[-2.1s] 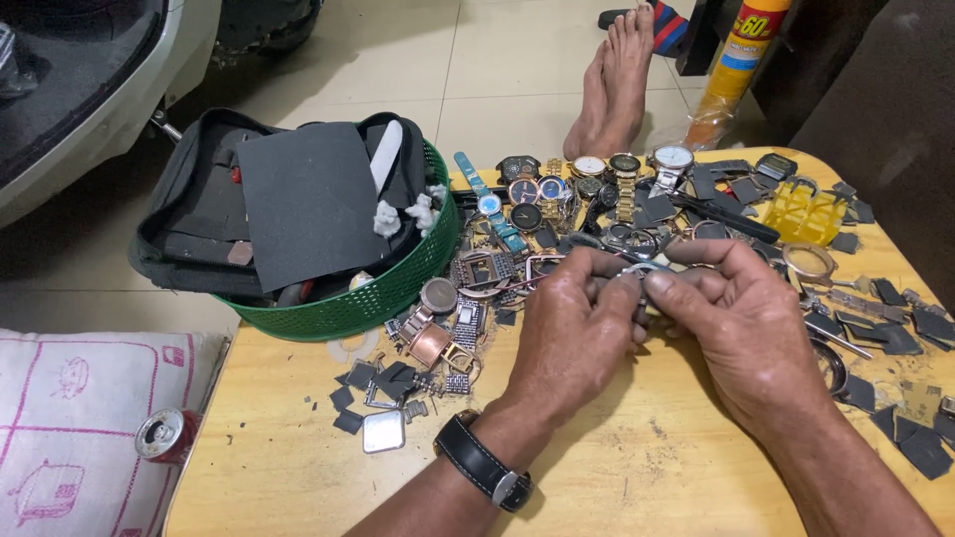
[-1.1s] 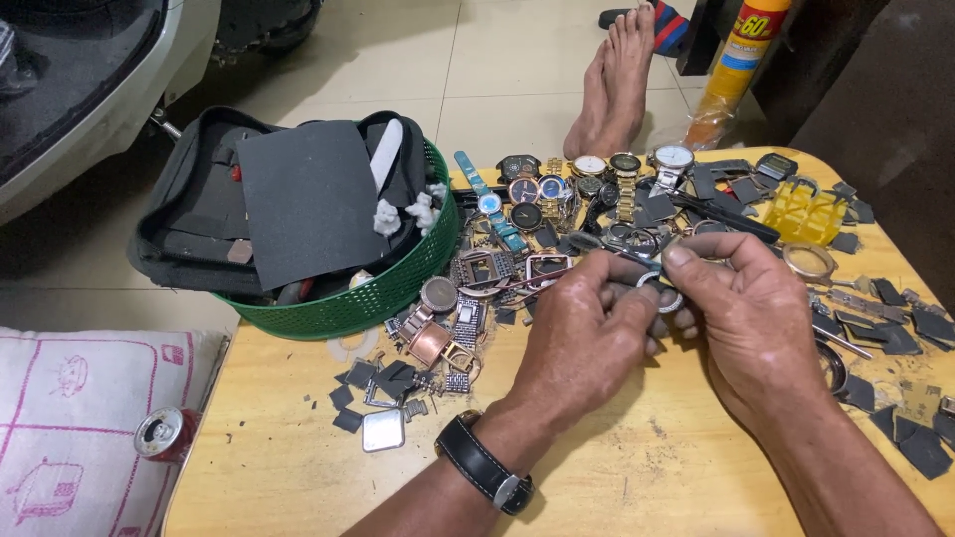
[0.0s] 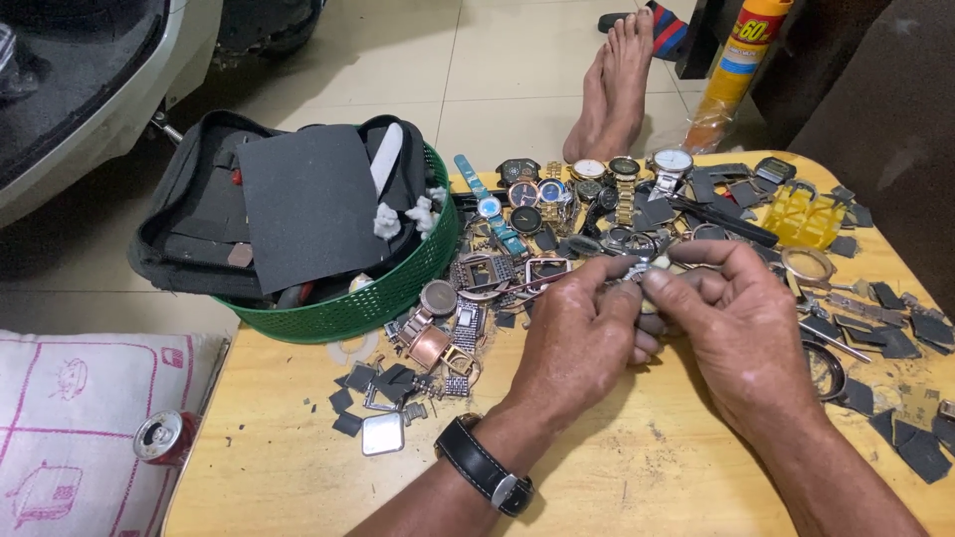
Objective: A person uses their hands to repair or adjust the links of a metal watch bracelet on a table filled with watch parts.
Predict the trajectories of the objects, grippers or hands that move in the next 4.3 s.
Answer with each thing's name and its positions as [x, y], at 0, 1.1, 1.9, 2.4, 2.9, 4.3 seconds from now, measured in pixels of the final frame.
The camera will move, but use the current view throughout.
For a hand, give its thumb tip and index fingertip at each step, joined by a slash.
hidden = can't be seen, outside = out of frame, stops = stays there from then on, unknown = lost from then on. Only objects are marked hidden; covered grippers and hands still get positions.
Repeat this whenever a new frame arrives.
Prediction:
silver metal watch case with bracelet: [645, 288] [646, 289] [660, 311] [655, 301] [641, 304] [641, 307]
left hand: [631, 296]/[635, 262] [629, 295]/[633, 267] [645, 305]/[641, 272] [638, 297]/[644, 304] [630, 288]/[625, 276] [625, 294]/[634, 287]

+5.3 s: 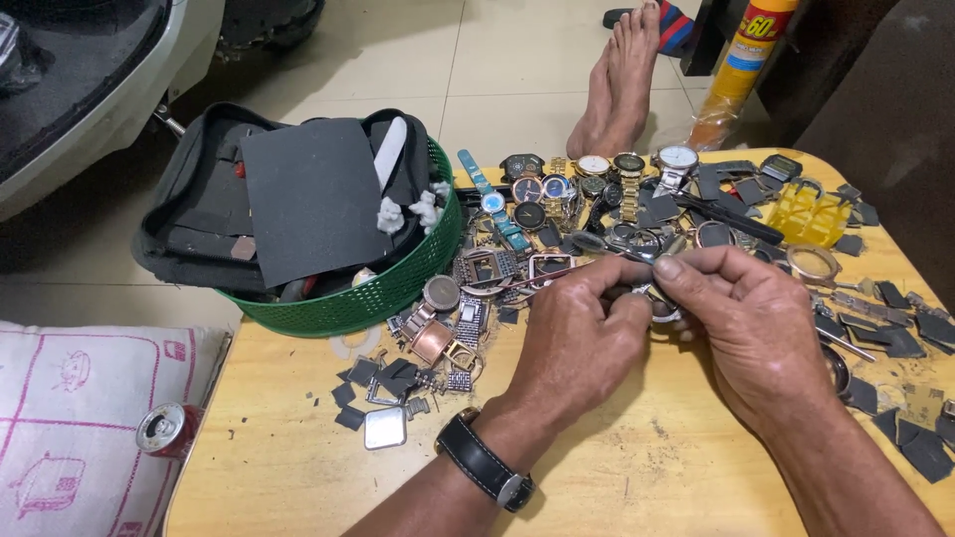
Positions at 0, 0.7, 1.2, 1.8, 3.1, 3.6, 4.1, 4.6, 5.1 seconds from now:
left hand: [632, 307]/[654, 286] [625, 287]/[617, 248] [629, 286]/[627, 254] [645, 300]/[645, 271] [632, 289]/[630, 263] [641, 312]/[630, 261] [644, 313]/[642, 264] [638, 309]/[613, 211] [640, 304]/[626, 242]
right hand: [675, 274]/[670, 264] [672, 287]/[652, 276] [664, 287]/[655, 274] [684, 276]/[684, 244] [676, 276]/[679, 249] [679, 268]/[678, 252] stops

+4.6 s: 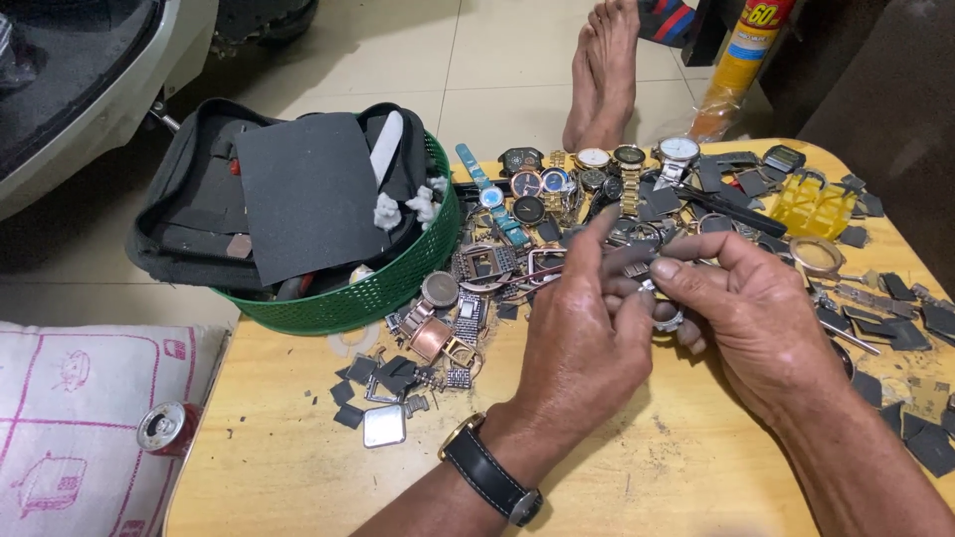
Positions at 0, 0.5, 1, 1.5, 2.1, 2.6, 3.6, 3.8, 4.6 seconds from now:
left hand: [635, 305]/[608, 206] [636, 301]/[622, 238] [629, 293]/[620, 233] [633, 293]/[617, 239] [637, 305]/[639, 254] [629, 301]/[638, 274] [636, 294]/[636, 258] [644, 304]/[640, 254] [633, 295]/[630, 255]

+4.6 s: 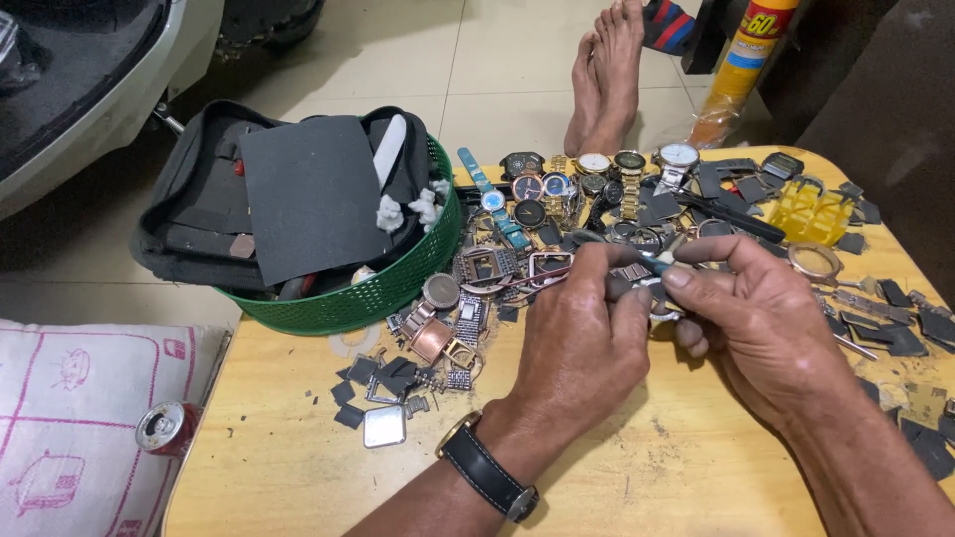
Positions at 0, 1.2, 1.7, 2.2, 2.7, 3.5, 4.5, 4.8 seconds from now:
silver metal watch case with bracelet: [657, 301] [659, 287] [653, 280] [662, 281] [659, 283] [656, 285] [648, 278] [646, 278]
left hand: [639, 297]/[636, 258] [648, 296]/[641, 285] [636, 286]/[637, 247] [646, 292]/[655, 276] [654, 307]/[654, 261] [645, 283]/[645, 276] [637, 284]/[637, 272] [636, 283]/[643, 263]
right hand: [687, 275]/[684, 251] [689, 282]/[684, 252] [679, 284]/[681, 255] [691, 269]/[693, 243] [692, 263]/[691, 242] [680, 273]/[683, 243] [671, 275]/[679, 241] [666, 282]/[675, 244]

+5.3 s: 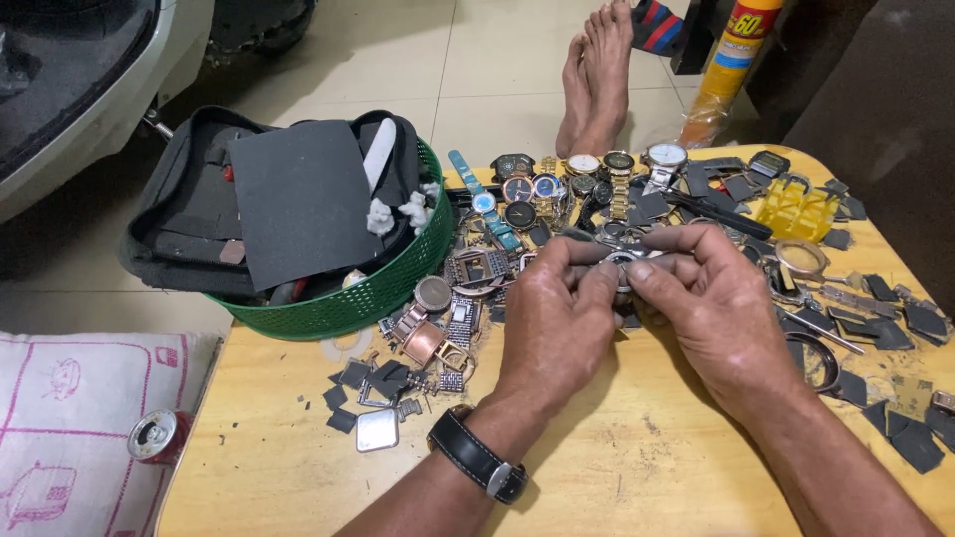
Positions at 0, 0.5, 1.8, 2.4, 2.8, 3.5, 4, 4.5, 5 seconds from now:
small folded sandpaper piece: hidden hidden [631, 264] [637, 273] [655, 263] hidden hidden hidden hidden
left hand: [612, 278]/[609, 259] [624, 279]/[628, 266] [599, 274]/[594, 242] [619, 273]/[627, 260] [629, 278]/[640, 265] [621, 272]/[634, 266] [619, 276]/[619, 271] [601, 278]/[612, 253] [622, 286]/[623, 270]
right hand: [643, 279]/[647, 239] [646, 248]/[654, 231] [652, 265]/[651, 246] [657, 262]/[651, 237] [671, 254]/[660, 236] [661, 267]/[653, 235] [654, 272]/[653, 239] [646, 270]/[638, 236] [651, 253]/[653, 232]

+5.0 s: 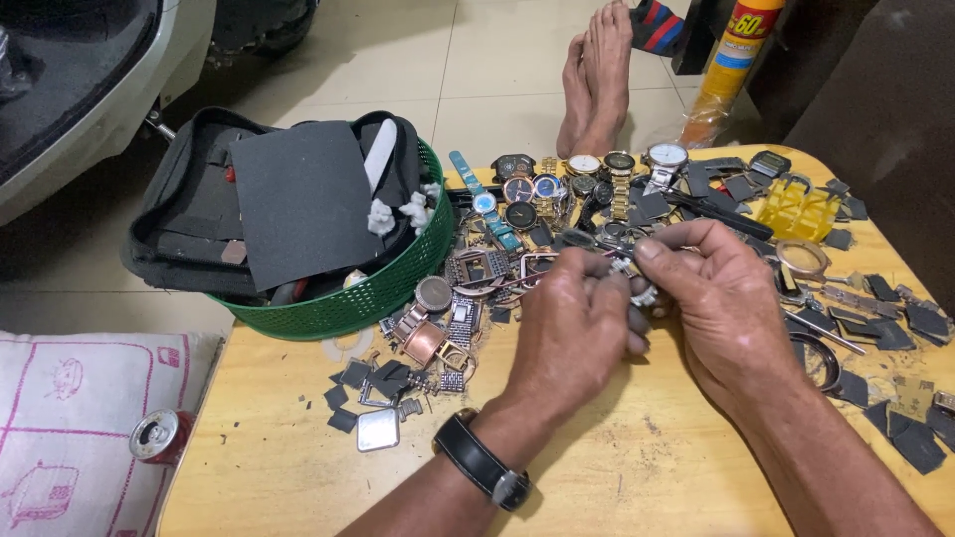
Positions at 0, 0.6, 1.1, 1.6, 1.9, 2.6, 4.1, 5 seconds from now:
left hand: [624, 287]/[625, 271] [629, 291]/[633, 286] [632, 285]/[638, 281] [619, 278]/[616, 271] [620, 284]/[619, 279] [619, 273]/[624, 275] [617, 276]/[631, 265] [612, 275]/[604, 234]

